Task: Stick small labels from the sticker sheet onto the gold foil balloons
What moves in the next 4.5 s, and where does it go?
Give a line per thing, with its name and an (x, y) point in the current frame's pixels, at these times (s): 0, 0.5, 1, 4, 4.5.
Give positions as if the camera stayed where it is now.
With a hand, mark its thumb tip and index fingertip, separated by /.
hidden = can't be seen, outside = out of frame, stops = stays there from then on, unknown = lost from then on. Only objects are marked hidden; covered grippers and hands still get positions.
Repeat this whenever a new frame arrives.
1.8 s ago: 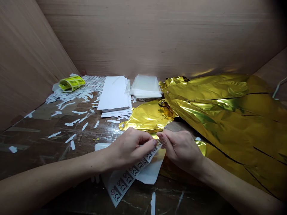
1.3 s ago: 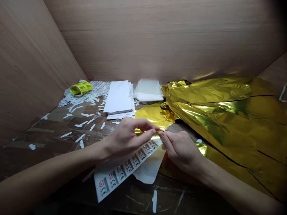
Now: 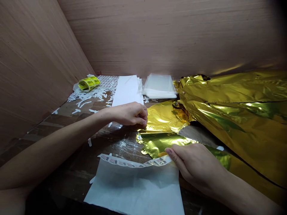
white sticker sheet with CE labels: (138, 184) (138, 185) (139, 187) (134, 126) (127, 124)
gold foil balloon: (165, 123) (165, 123) (164, 126) (234, 104) (235, 103)
left hand: (146, 125)/(145, 127) (147, 128)/(146, 127) (146, 130)/(144, 122) (131, 127)/(144, 121) (172, 130)/(179, 121)
right hand: (168, 149)/(179, 163) (167, 151)/(179, 164) (166, 153)/(179, 164) (250, 115)/(230, 112) (173, 131)/(167, 123)

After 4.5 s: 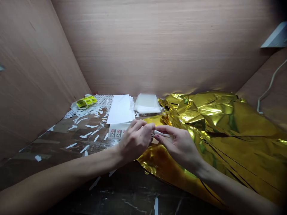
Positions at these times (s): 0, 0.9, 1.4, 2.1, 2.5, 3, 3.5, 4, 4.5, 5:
white sticker sheet with CE labels: (123, 133) (149, 143) (148, 144) (145, 134) (143, 133) (140, 184) (134, 181) (133, 177) (133, 180) (132, 177)
left hand: (155, 135)/(158, 128) (155, 138)/(154, 140) (156, 141)/(155, 143) (156, 141)/(155, 140) (156, 140)/(156, 140) (146, 122)/(144, 123) (138, 134)/(139, 134) (138, 138)/(139, 138) (138, 138)/(139, 138) (139, 139)/(135, 134)
right hand: (156, 136)/(152, 131) (161, 137)/(158, 140) (161, 137)/(162, 144) (160, 137)/(162, 145) (159, 139)/(162, 147) (158, 181)/(174, 183) (158, 190)/(171, 186) (152, 182)/(169, 194) (155, 188)/(169, 189) (150, 191)/(170, 186)

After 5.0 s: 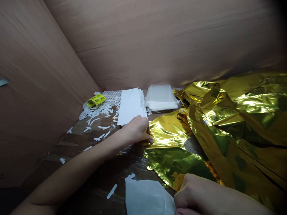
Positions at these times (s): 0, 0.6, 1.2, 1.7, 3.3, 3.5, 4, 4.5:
white sticker sheet with CE labels: (149, 198) (150, 202) (160, 163) (130, 119) (139, 156) (140, 159) (148, 174) (155, 172)
gold foil balloon: (168, 134) (168, 134) (168, 134) (168, 134) (281, 73) (247, 99) (245, 113) (245, 113)
left hand: (154, 144)/(149, 137) (151, 145)/(149, 135) (168, 168)/(161, 156) (138, 115)/(135, 114) (151, 155)/(147, 152) (154, 157)/(148, 153) (166, 156)/(154, 158) (168, 153)/(163, 154)
right hand: outside (176, 208)/(197, 214) (183, 142)/(181, 144) (176, 194)/(168, 176) (267, 94)/(247, 94) (248, 116)/(235, 112) (163, 149)/(158, 127) (175, 144)/(172, 145)

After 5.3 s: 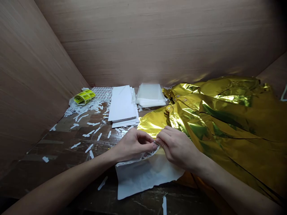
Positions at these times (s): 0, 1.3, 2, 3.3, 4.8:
white sticker sheet with CE labels: (147, 170) (148, 181) stops
left hand: (157, 147)/(154, 151) (141, 135)/(143, 139) (140, 136)/(143, 141) (141, 136)/(141, 137) (144, 139)/(138, 133)
right hand: (158, 139)/(162, 146) (159, 145)/(164, 153) stops

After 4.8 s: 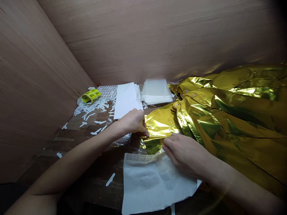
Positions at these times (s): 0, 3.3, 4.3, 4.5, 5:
white sticker sheet with CE labels: (155, 181) (146, 142) (149, 150) (151, 153) (153, 157)
gold foil balloon: (161, 124) (218, 111) (208, 110) stops
left hand: (149, 137)/(144, 131) (140, 141)/(139, 137) (152, 154)/(151, 135) (151, 141)/(150, 141) (153, 142)/(154, 142)
right hand: (165, 146)/(170, 153) (228, 113)/(221, 110) (155, 137)/(153, 137) (156, 138)/(156, 140) (158, 140)/(156, 142)

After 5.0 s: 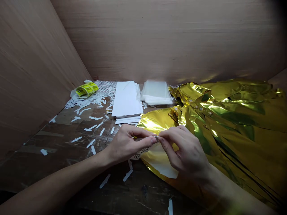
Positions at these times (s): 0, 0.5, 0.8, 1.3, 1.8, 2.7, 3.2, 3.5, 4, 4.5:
white sticker sheet with CE labels: (156, 157) (155, 159) (154, 158) (154, 160) (152, 164) (144, 177) stops
left hand: (157, 141)/(156, 142) (156, 141)/(156, 141) (154, 141)/(155, 141) (155, 140)/(153, 145) (157, 143)/(151, 149) (140, 130)/(140, 135) (140, 129)/(139, 134) (138, 129)/(139, 135) (139, 130)/(139, 134) (142, 134)/(140, 131)
right hand: (161, 139)/(159, 142) (159, 138)/(156, 141) (158, 140)/(154, 141) (158, 138)/(157, 144) (159, 138)/(162, 149) (155, 146)/(162, 157) (155, 147)/(161, 157) stops

